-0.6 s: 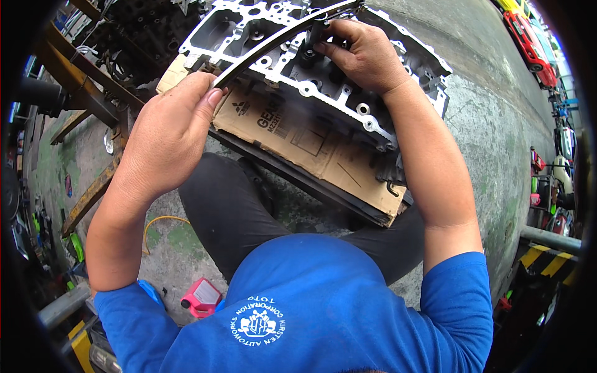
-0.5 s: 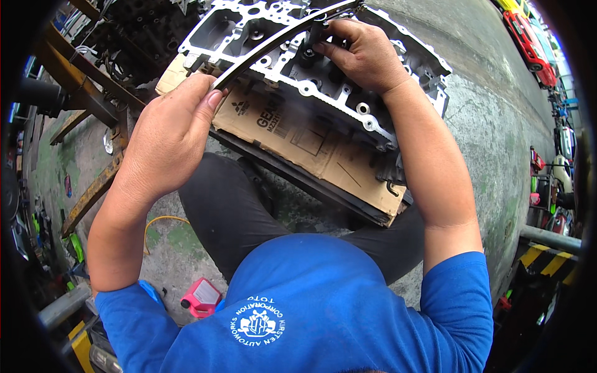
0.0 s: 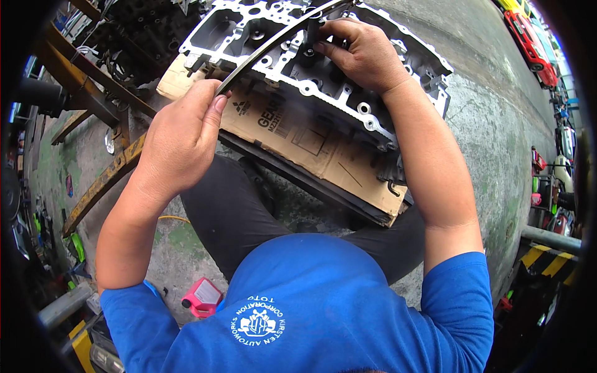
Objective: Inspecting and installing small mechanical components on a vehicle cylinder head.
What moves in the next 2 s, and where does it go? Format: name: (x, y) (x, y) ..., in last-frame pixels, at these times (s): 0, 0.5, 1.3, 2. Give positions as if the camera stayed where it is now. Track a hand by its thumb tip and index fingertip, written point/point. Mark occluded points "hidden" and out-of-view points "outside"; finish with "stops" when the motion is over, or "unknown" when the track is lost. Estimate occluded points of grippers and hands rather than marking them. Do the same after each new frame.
long metal valve spring compressor lever: (270, 45) (276, 36) (278, 34) (279, 31)
left hand: (219, 97)/(223, 92) (216, 99)/(219, 91) (208, 100)/(216, 94) (207, 93)/(215, 90)
right hand: (321, 48)/(317, 32) (347, 27)/(349, 17) (324, 21)/(337, 20) (331, 15)/(342, 13)

